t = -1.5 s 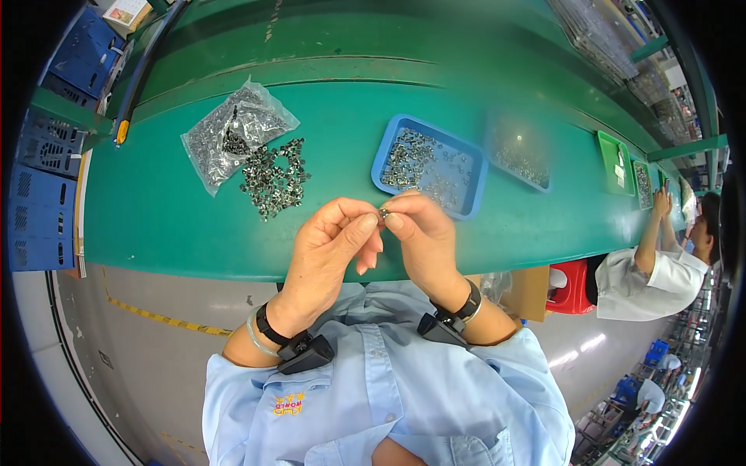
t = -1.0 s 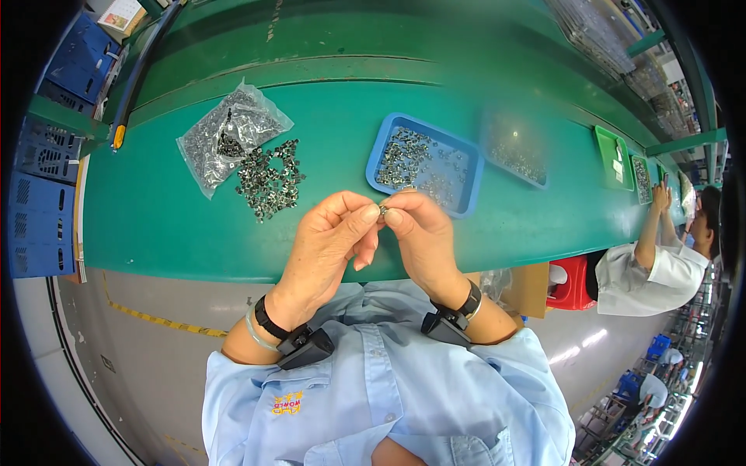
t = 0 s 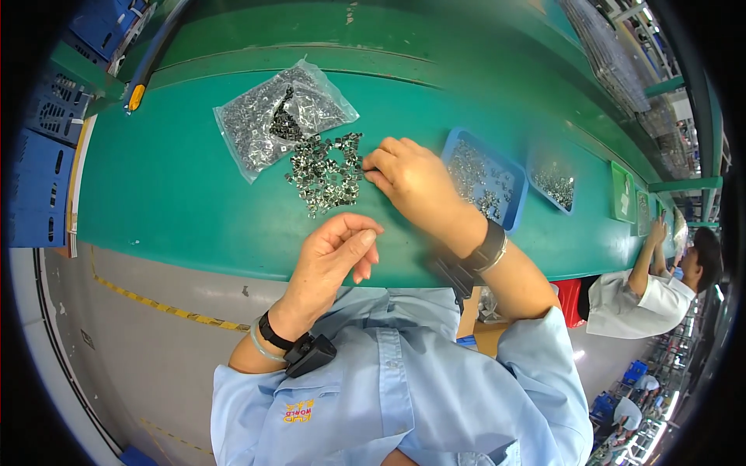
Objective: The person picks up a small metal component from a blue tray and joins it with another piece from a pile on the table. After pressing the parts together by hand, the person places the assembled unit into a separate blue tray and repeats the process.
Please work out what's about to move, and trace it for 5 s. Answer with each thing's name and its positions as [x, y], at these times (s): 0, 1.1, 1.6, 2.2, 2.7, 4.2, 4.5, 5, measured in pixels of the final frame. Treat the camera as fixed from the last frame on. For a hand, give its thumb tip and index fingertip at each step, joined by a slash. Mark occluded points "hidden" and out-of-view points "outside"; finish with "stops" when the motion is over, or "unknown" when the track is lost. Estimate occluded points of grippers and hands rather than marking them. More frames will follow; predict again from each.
small metal component: [362, 171] [433, 232] [439, 243] [457, 242] [458, 250] hidden hidden hidden
small metal component: hidden hidden hidden hidden hidden [355, 158] [379, 194] [418, 218]
left hand: [370, 233]/[381, 232] [425, 229]/[429, 232] [433, 237]/[433, 243] [445, 234]/[452, 241] [449, 240]/[450, 245] [369, 236]/[380, 243] [360, 212]/[370, 214] [404, 211]/[418, 219]
right hand: [378, 177]/[376, 167] [436, 241]/[445, 229] [442, 254]/[450, 242] [455, 251]/[465, 242] [459, 255]/[468, 246] [370, 162]/[369, 151] [390, 198]/[387, 184] [426, 230]/[433, 214]

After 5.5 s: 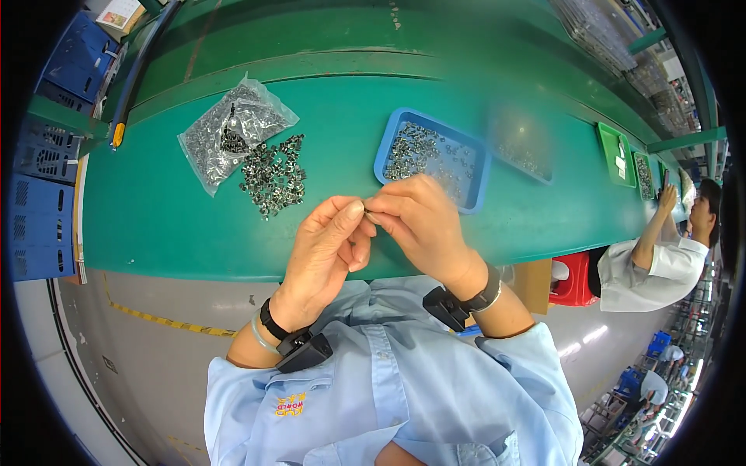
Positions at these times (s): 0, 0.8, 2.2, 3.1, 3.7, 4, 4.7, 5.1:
small metal component: [366, 210] [373, 219] [376, 229] [374, 225] [376, 222] [374, 223] [377, 233] [380, 232]
left hand: [351, 203]/[364, 212] [357, 211]/[367, 216] [358, 214]/[370, 228] [361, 217]/[371, 224] [363, 216]/[369, 222] [361, 217]/[369, 221] [361, 225]/[373, 228] [366, 223]/[373, 232]
right hand: [376, 218]/[377, 204] [378, 227]/[382, 215] [381, 236]/[387, 224] [379, 232]/[386, 221] [379, 231]/[384, 221] [378, 230]/[382, 219] [383, 239]/[386, 230] [384, 238]/[387, 229]

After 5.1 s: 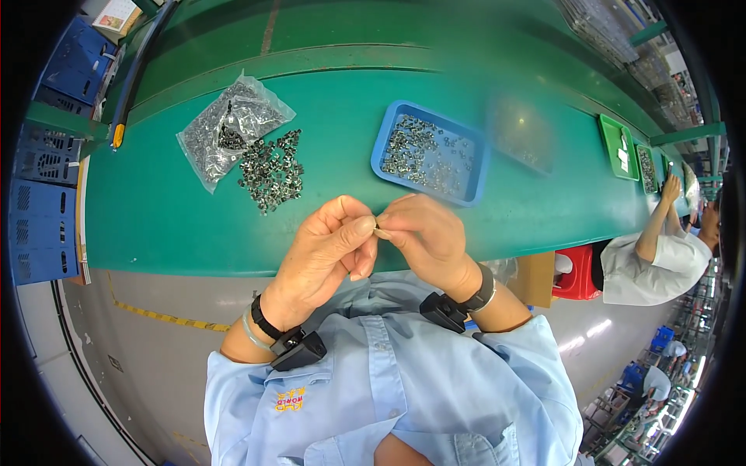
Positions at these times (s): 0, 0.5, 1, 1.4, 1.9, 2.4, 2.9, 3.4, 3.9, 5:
small metal component: hidden hidden hidden hidden [330, 191] [362, 220] [359, 215] [364, 216] [367, 224] [385, 215]
left hand: [362, 216]/[369, 226] [365, 211]/[375, 223] [361, 212]/[371, 215] [324, 215]/[334, 210] [320, 200]/[335, 200] [347, 216]/[360, 223] [346, 213]/[366, 221] [351, 208]/[363, 218] [351, 217]/[363, 228] [365, 206]/[377, 216]
right hand: [381, 232]/[383, 223] [386, 227]/[391, 217] [421, 182]/[424, 172] [318, 131]/[315, 122] [341, 195]/[339, 185] [371, 229]/[366, 214] [371, 228]/[369, 213] [370, 226]/[372, 211] [375, 235]/[376, 220] [390, 226]/[393, 214]

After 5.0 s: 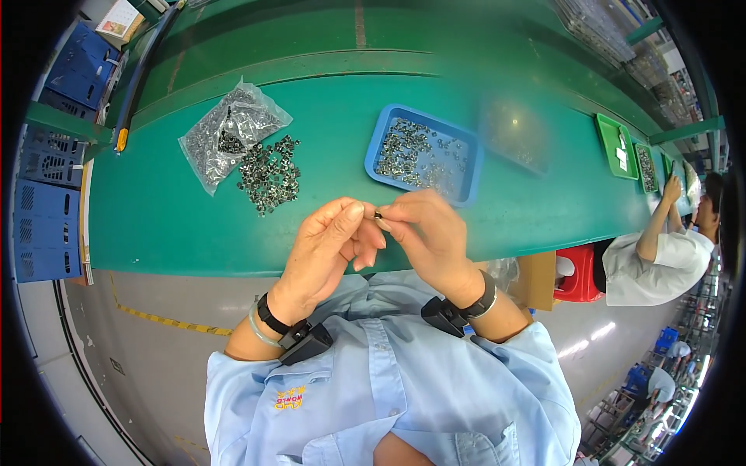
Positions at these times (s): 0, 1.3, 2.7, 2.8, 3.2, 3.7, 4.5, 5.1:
small metal component: hidden hidden [303, 174] [304, 175] [312, 178] [323, 183] [364, 226] [377, 224]
left hand: [358, 206]/[370, 216] [362, 210]/[370, 225] [301, 225]/[312, 219] [298, 222]/[309, 217] [304, 216]/[313, 209] [312, 200]/[320, 192] [345, 218]/[366, 221] [364, 222]/[374, 226]
right hand: [383, 225]/[386, 214] [382, 231]/[386, 221] [316, 177]/[311, 164] [324, 180]/[319, 167] [324, 179]/[324, 168] [332, 188]/[333, 175] [366, 241]/[365, 220] [383, 235]/[382, 218]

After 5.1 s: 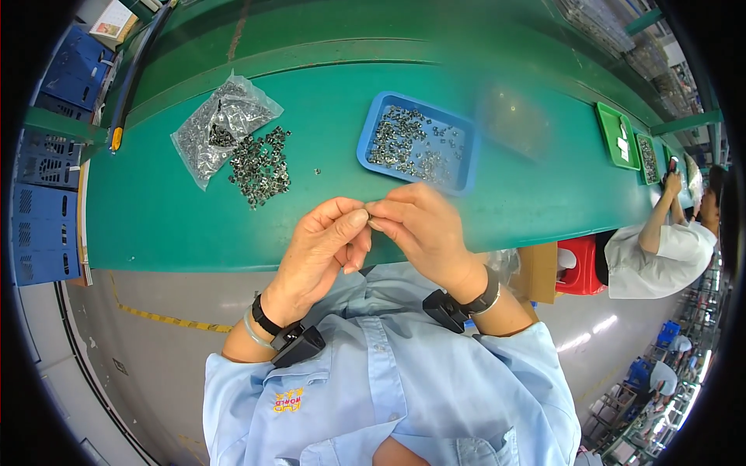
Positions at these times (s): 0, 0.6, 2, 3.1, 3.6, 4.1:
small metal component: [317, 171] [317, 171] [317, 171] [317, 171] [315, 203] [349, 208]
left hand: [356, 212]/[367, 217] [355, 211]/[364, 215] [363, 212]/[368, 219] [296, 209]/[306, 209] [302, 201]/[314, 200] [336, 203]/[349, 206]
right hand: [376, 225]/[375, 208] [376, 230]/[379, 218] [384, 226]/[383, 217] [358, 170]/[356, 156] [330, 208]/[323, 193] [362, 219]/[363, 206]

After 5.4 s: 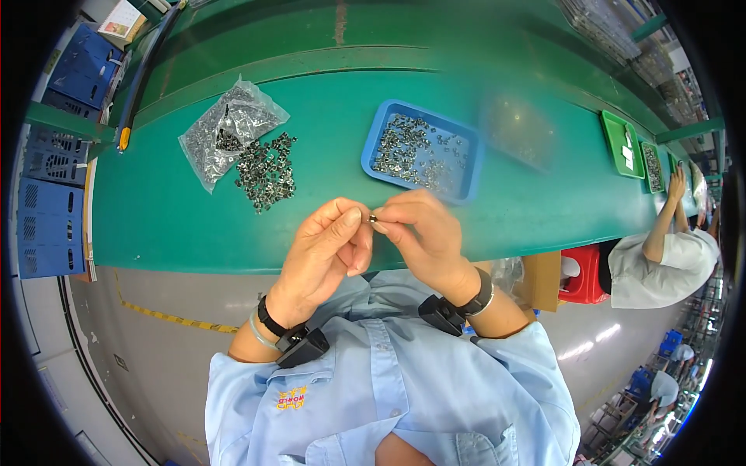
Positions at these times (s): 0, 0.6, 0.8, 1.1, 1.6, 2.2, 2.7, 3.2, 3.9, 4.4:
small metal component: [373, 218] [369, 228] [369, 229] [370, 226] [377, 227] [378, 230] [379, 233] [379, 233] hidden hidden
left hand: [353, 210]/[362, 223] [352, 218]/[365, 223] [354, 218]/[361, 226] [358, 215]/[362, 225] [362, 216]/[366, 228] [361, 220]/[368, 231] [363, 223]/[368, 233] [364, 224]/[369, 233] [347, 209]/[358, 209] [300, 208]/[312, 202]
right hand: [377, 230]/[380, 218] [375, 235]/[378, 224] [374, 235]/[377, 225] [376, 234]/[379, 225] [379, 236]/[383, 227] [380, 236]/[385, 227] [384, 238]/[386, 231] [383, 239]/[386, 229] [409, 165]/[408, 153] [305, 145]/[302, 136]

